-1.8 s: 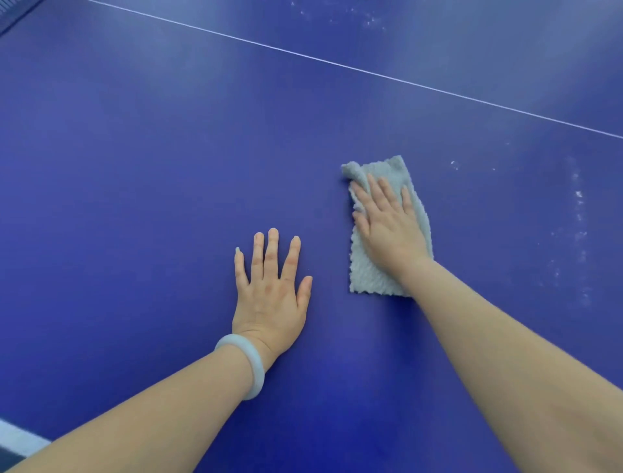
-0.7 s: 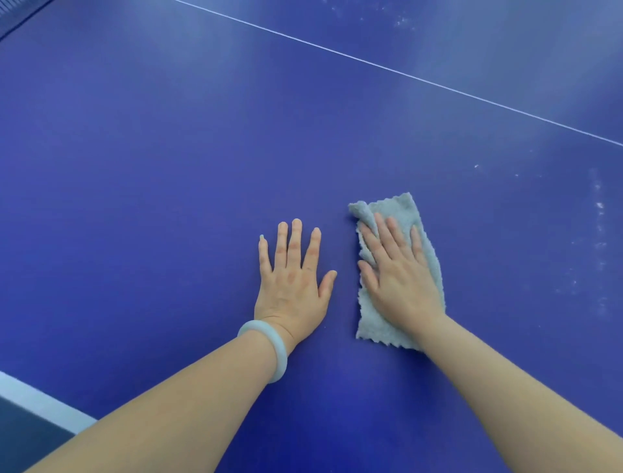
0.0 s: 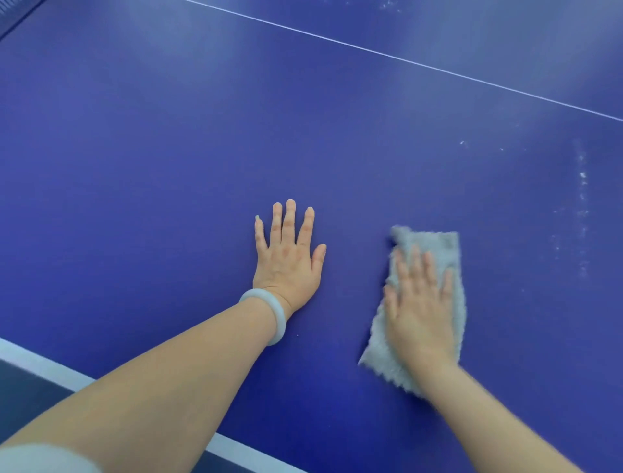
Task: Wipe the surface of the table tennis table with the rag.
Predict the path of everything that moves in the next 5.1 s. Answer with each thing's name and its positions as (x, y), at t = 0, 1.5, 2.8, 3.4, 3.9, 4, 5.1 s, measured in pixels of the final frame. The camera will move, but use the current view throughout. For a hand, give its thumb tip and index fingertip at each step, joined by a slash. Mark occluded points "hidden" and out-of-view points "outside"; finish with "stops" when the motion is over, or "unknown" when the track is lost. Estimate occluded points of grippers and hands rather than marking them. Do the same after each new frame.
light grey cleaning rag: (420, 308) (470, 399) outside outside outside outside outside
left hand: (319, 244)/(305, 208) (389, 331)/(368, 287) (452, 364)/(415, 318) (505, 366)/(457, 333) (519, 344)/(463, 334) stops
right hand: (398, 285)/(404, 253) (434, 378)/(427, 335) outside (616, 351)/(613, 308) outside (613, 387)/(584, 344) (609, 235)/(594, 201)

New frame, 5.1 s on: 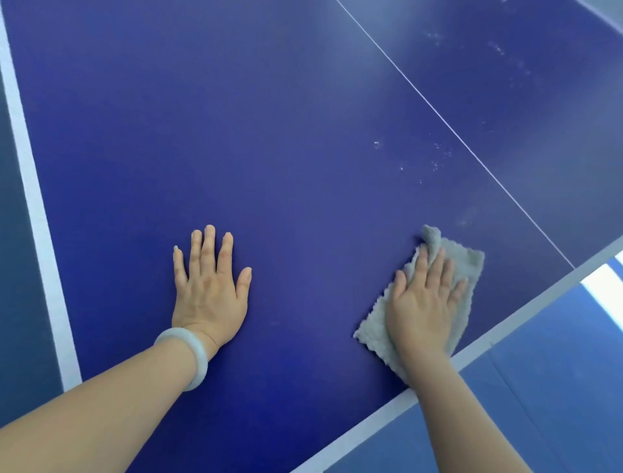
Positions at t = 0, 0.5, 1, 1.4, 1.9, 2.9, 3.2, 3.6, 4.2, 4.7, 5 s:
light grey cleaning rag: (426, 304) (430, 288) (409, 280) (390, 282) (402, 176) (503, 280) (497, 277) (505, 314) (486, 321) (502, 288) (447, 271)
left hand: (245, 268)/(222, 236) (244, 269)/(220, 240) (306, 245)/(292, 213) (316, 204)/(299, 179) (317, 198)/(299, 175) (314, 202)/(296, 179) (310, 200)/(295, 179) (310, 203)/(295, 180) (311, 201)/(296, 178) stops
right hand: (405, 273)/(429, 250) (413, 263)/(429, 236) (387, 258)/(395, 228) (367, 260)/(376, 231) (383, 157)/(397, 136) (492, 240)/(540, 249) (482, 239)/(520, 234) (505, 274)/(544, 274) (491, 290)/(532, 292) (489, 258)/(515, 239) (418, 249)/(420, 219)

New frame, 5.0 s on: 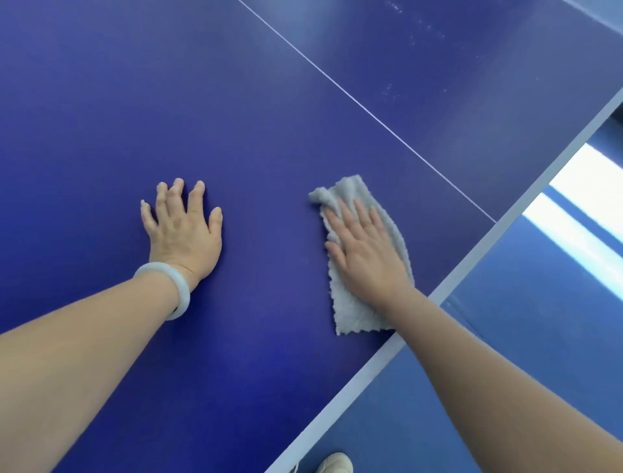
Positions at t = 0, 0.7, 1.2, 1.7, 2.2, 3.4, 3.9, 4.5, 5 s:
light grey cleaning rag: (365, 257) (355, 218) (421, 250) (401, 255) (306, 266) (286, 386) (359, 299) (334, 244) (193, 256)
left hand: (212, 210)/(193, 186) (174, 280)/(151, 252) (226, 354)/(181, 332) (226, 356)/(183, 332) (105, 461)/(52, 439) outside/(39, 459) (187, 405)/(150, 375) (189, 399)/(155, 370) outside
right hand: (331, 239)/(329, 206) (327, 202)/(327, 170) (392, 241)/(380, 209) (370, 244)/(362, 208) (270, 258)/(257, 222) (251, 401)/(215, 379) (333, 310)/(308, 280) (300, 225)/(309, 192) (144, 256)/(138, 219)

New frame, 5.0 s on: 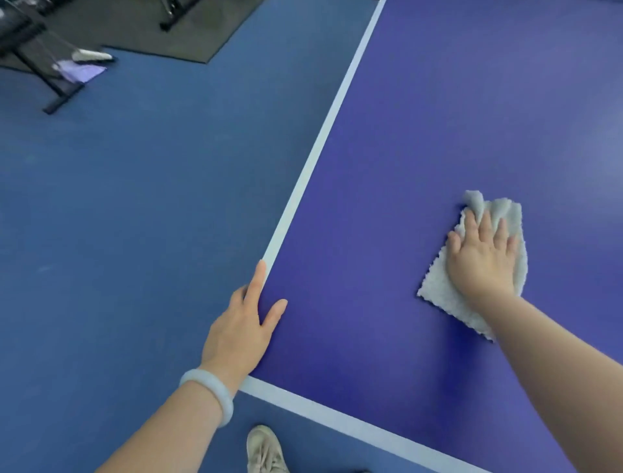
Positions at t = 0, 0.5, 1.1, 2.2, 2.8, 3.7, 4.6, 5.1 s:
light grey cleaning rag: (479, 264) (348, 290) (293, 315) (447, 406) (544, 446) outside outside outside
left hand: (281, 302)/(261, 261) (277, 301)/(255, 261) (252, 323)/(253, 320) (309, 348)/(302, 303) (365, 363)/(345, 318) (604, 445)/(538, 352) outside outside
right hand: (457, 234)/(471, 211) (317, 282)/(298, 257) (260, 304)/(253, 271) (422, 370)/(456, 344) (502, 413)/(522, 370) outside outside outside

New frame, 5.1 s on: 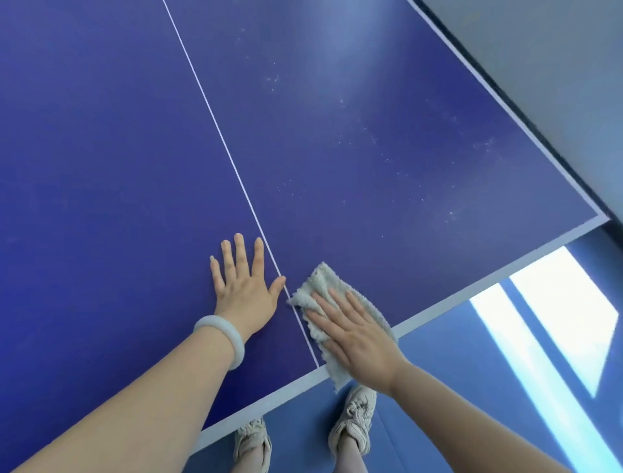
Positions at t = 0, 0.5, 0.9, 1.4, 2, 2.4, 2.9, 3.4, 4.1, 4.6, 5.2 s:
light grey cleaning rag: (344, 324) (361, 294) (367, 246) (333, 186) (360, 241) (401, 251) (447, 253) (463, 242) (435, 227) (425, 207) (403, 228)
left hand: (280, 273)/(253, 237) (281, 270)/(234, 231) (282, 276)/(234, 233) (281, 277)/(233, 232) (281, 275)/(233, 233) (278, 267)/(229, 231) (357, 254)/(304, 216) (365, 254)/(309, 215) (366, 251)/(309, 215) (360, 249)/(303, 216) (359, 249)/(304, 216)
right hand: (324, 337)/(310, 307) (337, 301)/(321, 274) (344, 234)/(338, 207) (312, 173)/(309, 152) (340, 222)/(344, 198) (379, 242)/(373, 213) (424, 244)/(410, 222) (439, 236)/(423, 215) (417, 211)/(415, 185) (408, 191)/(406, 172) (381, 220)/(372, 194)

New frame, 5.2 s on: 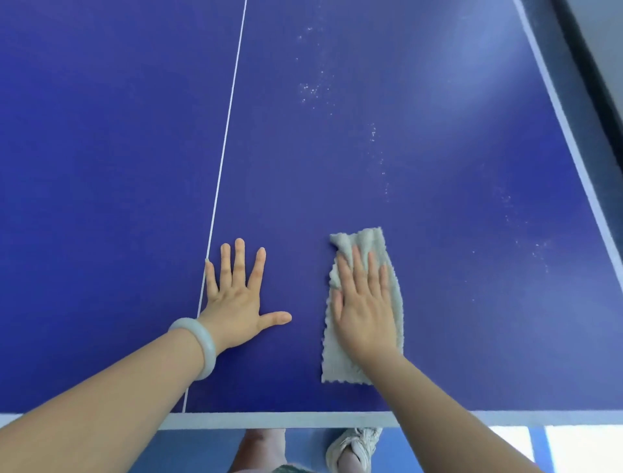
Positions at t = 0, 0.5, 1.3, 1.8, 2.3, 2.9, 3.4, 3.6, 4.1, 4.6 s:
light grey cleaning rag: (362, 306) (453, 331) (514, 293) (517, 316) (527, 361) (575, 326) (582, 293) (543, 329) (562, 311) (595, 335)
left hand: (291, 311)/(255, 247) (389, 306)/(345, 249) (401, 308)/(348, 250) (395, 308)/(343, 249) (466, 301)/(428, 242) (462, 291)/(425, 245) stops
right hand: (341, 286)/(347, 253) (426, 314)/(424, 279) (494, 273)/(491, 243) (496, 293)/(492, 262) (503, 362)/(489, 326) (547, 305)/(538, 273) (565, 269)/(570, 242) (513, 313)/(502, 282) (535, 294)/(529, 262) (570, 309)/(562, 279)

